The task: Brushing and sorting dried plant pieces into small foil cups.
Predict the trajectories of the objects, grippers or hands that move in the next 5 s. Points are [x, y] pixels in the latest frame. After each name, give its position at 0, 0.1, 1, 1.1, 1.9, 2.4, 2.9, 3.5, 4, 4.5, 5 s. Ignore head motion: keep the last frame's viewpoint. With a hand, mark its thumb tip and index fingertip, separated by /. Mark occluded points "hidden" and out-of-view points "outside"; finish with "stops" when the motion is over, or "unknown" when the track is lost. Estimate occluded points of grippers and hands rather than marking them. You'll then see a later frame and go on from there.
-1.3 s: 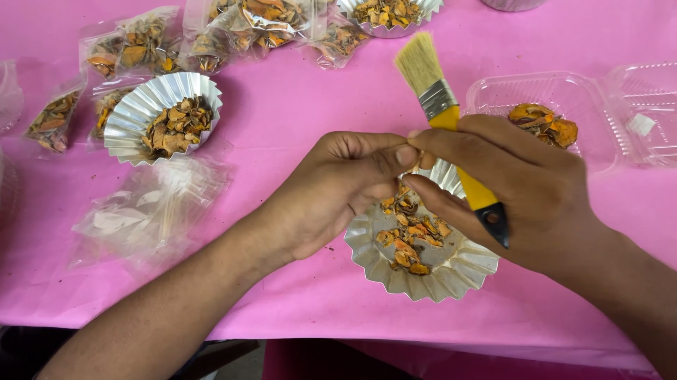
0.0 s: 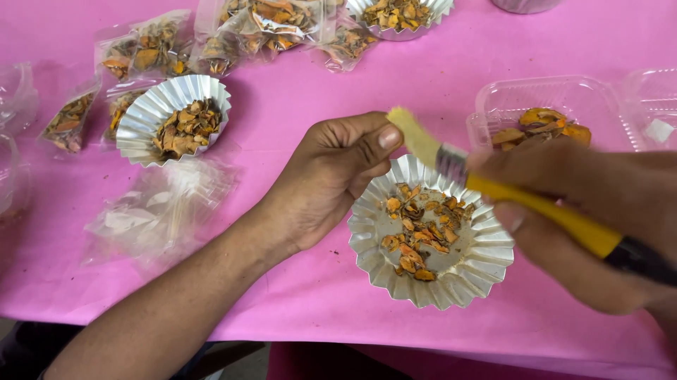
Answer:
yellow-handled paintbrush: [524, 197] [539, 192] [463, 126] [464, 127] [524, 174] [521, 175] [471, 143] [636, 84] [528, 131] [514, 197] [522, 165]
small orange dried plant piece: [404, 125] [402, 122] [412, 161] [412, 162] [406, 137] [390, 126] [434, 158] hidden hidden hidden hidden
left hand: [395, 133]/[424, 135] [394, 134]/[421, 136] [409, 146]/[408, 168] [406, 146]/[406, 174] [396, 131]/[400, 150] [387, 127]/[394, 145] [424, 158]/[427, 177] [451, 229]/[438, 232] [434, 203]/[437, 215] [395, 131]/[401, 152] [390, 126]/[397, 146]
right hand: [526, 191]/[488, 187] [548, 187]/[512, 156] [409, 190]/[421, 136] [417, 174]/[426, 138] [547, 186]/[487, 165] [566, 178]/[500, 160] [434, 170]/[447, 151] [572, 84]/[593, 109] [499, 140]/[498, 154] [526, 207]/[495, 173] [534, 192]/[505, 161]

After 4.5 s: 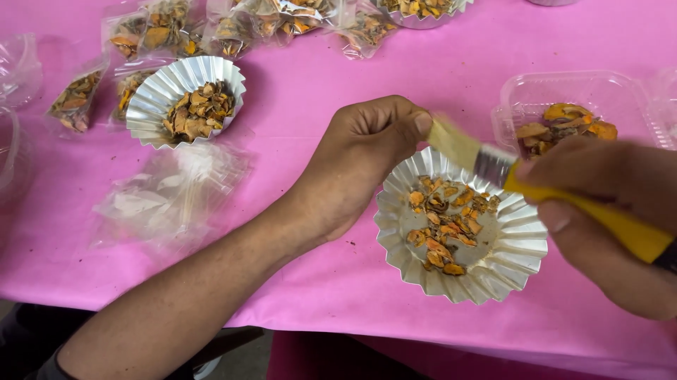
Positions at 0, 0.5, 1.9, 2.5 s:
yellow-handled paintbrush: [550, 194] [568, 161] [536, 170] [527, 152]
thin brown dried plant piece: hidden [435, 131] [489, 188] hidden
left hand: [433, 120]/[437, 143] [426, 115]/[432, 137] [480, 211]/[489, 206] [470, 169]/[460, 189]
right hand: [563, 205]/[531, 168] [579, 189]/[548, 156] [504, 183]/[478, 184] [483, 161]/[479, 141]

